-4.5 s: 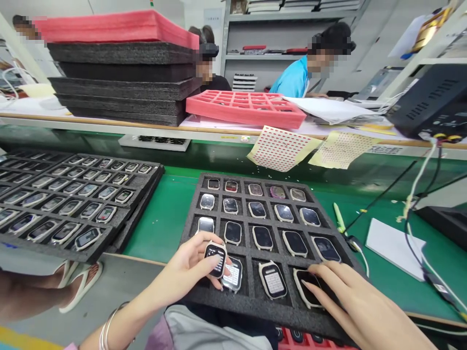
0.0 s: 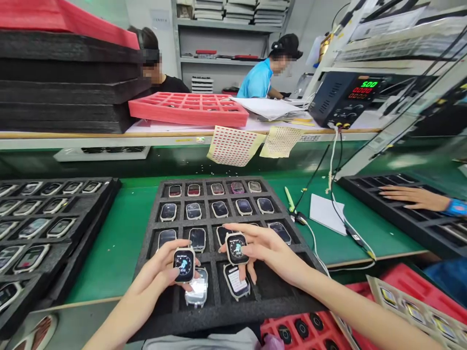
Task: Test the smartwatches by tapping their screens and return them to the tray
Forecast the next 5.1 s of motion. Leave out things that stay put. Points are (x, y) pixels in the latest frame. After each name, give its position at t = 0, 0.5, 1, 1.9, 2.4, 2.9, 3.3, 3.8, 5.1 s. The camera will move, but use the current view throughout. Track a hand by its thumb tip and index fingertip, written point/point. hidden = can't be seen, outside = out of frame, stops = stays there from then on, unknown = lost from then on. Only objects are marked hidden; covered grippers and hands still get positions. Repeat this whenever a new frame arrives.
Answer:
silver smartwatch: (184, 264) (184, 268) (181, 264) (180, 269) (184, 267) (188, 265) (176, 262) (178, 260) (174, 263)
silver smartwatch: (236, 248) (238, 254) (266, 272) (273, 280) stops
silver smartwatch: hidden hidden (294, 274) (298, 271) (298, 238) (258, 234) (249, 243) (234, 243) (235, 250)
left hand: (180, 261)/(190, 241) (183, 263)/(191, 247) (184, 264)/(188, 246) (189, 271)/(190, 249) unknown
right hand: (239, 248)/(224, 224) (235, 257)/(223, 231) (271, 283)/(251, 255) (294, 262)/(293, 250) (297, 227)/(273, 219) (269, 235)/(243, 212) (257, 244)/(235, 223) (238, 244)/(219, 225) (240, 254)/(220, 233)

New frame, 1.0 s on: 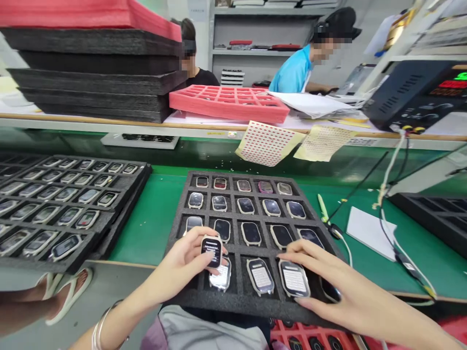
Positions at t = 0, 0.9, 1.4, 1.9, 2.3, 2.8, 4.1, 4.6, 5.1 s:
silver smartwatch: (294, 279) (301, 289) stops
silver smartwatch: (330, 288) (333, 286) (347, 250) (295, 238) (285, 244) (268, 242) (267, 250) (259, 245) (260, 248)
left hand: (214, 251)/(217, 236) (220, 259)/(219, 240) unknown
right hand: (300, 291)/(279, 259) (328, 276)/(327, 263) (347, 238)/(314, 225) (308, 241)/(277, 214) (295, 248)/(268, 223) (274, 244)/(251, 222) (275, 254)/(251, 230) (265, 236)/(246, 219) (260, 241)/(244, 222)

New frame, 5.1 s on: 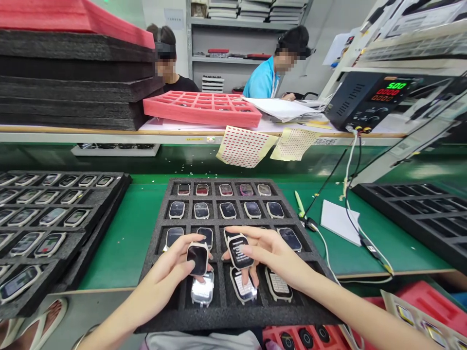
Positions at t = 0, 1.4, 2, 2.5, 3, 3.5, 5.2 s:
silver smartwatch: (197, 259) hidden hidden (207, 241) (201, 238) (201, 240) (205, 241)
silver smartwatch: (239, 251) (314, 289) stops
silver smartwatch: (290, 238) (305, 253) (308, 225) (256, 208) (242, 221) (245, 222) (258, 230)
right hand: (238, 245)/(224, 227) (296, 252)/(292, 247) (297, 224)/(283, 215) (262, 207)/(239, 190) (248, 219)/(229, 207) (249, 224)/(231, 209) (254, 233)/(231, 213)

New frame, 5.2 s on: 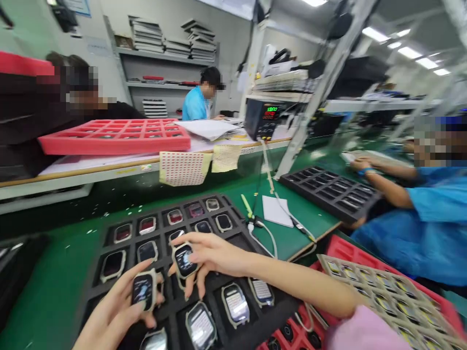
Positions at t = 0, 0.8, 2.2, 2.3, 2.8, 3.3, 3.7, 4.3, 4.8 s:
silver smartwatch: (144, 291) (145, 292) (135, 302) (135, 302) (133, 303) (131, 303) (141, 286) (143, 290) (137, 296)
silver smartwatch: (185, 260) (182, 261) (181, 270) (182, 269) (183, 266) (181, 267) (180, 261) (182, 264) (173, 271)
left hand: (144, 289)/(147, 263) (147, 291)/(157, 266) (142, 308)/(150, 281) (141, 309)/(149, 281) (142, 307)/(148, 279) (142, 303)/(146, 279) (144, 295)/(150, 259) (145, 290)/(153, 263) (149, 300)/(153, 275)
right hand: (188, 261)/(167, 244) (176, 260)/(167, 245) (182, 278)/(168, 262) (182, 277)/(169, 262) (182, 274)/(168, 257) (182, 273)/(168, 257) (178, 261)/(168, 249) (177, 260)/(166, 246) (175, 269)/(162, 260)

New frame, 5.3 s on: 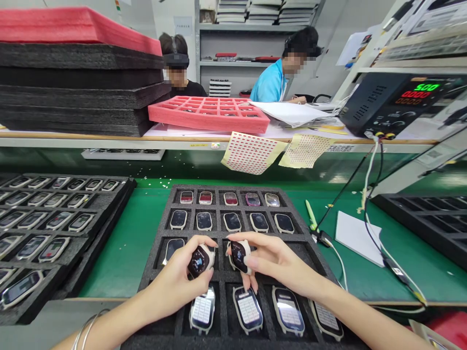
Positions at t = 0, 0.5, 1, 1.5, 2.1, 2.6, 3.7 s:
silver smartwatch: (201, 261) (199, 262) (198, 260) (199, 259) (202, 256) (210, 259) (210, 261)
left hand: (208, 271)/(216, 249) (208, 270)/(216, 251) (206, 268)/(214, 248) (206, 265)/(212, 245) (214, 271)/(214, 237) (210, 257)/(220, 240) (218, 258)/(220, 244)
right hand: (243, 257)/(226, 238) (244, 259)/(226, 232) (246, 258)/(227, 232) (246, 257)/(228, 231) (246, 250)/(227, 230) (244, 252)/(227, 233) (244, 275)/(230, 224)

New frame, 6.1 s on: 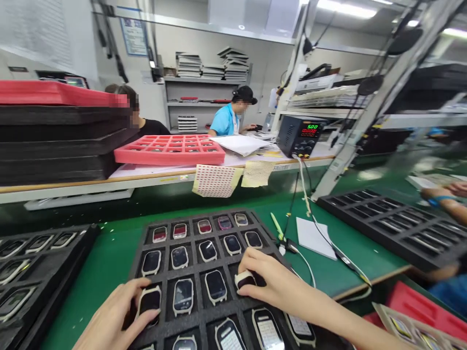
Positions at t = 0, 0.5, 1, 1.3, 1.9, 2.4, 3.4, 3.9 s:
silver smartwatch: (150, 304) (162, 284) (175, 263) (185, 248) (193, 276) (192, 266) (192, 262) (187, 264)
silver smartwatch: (246, 282) (240, 259) (236, 274) (233, 271) (234, 281) hidden hidden hidden
right hand: (242, 288)/(245, 281) (235, 263)/(235, 253) (201, 253)/(206, 253) (199, 245)/(194, 248) (199, 273)/(192, 273) (192, 272)/(200, 264) (206, 263)/(201, 263) (212, 286)/(197, 277)

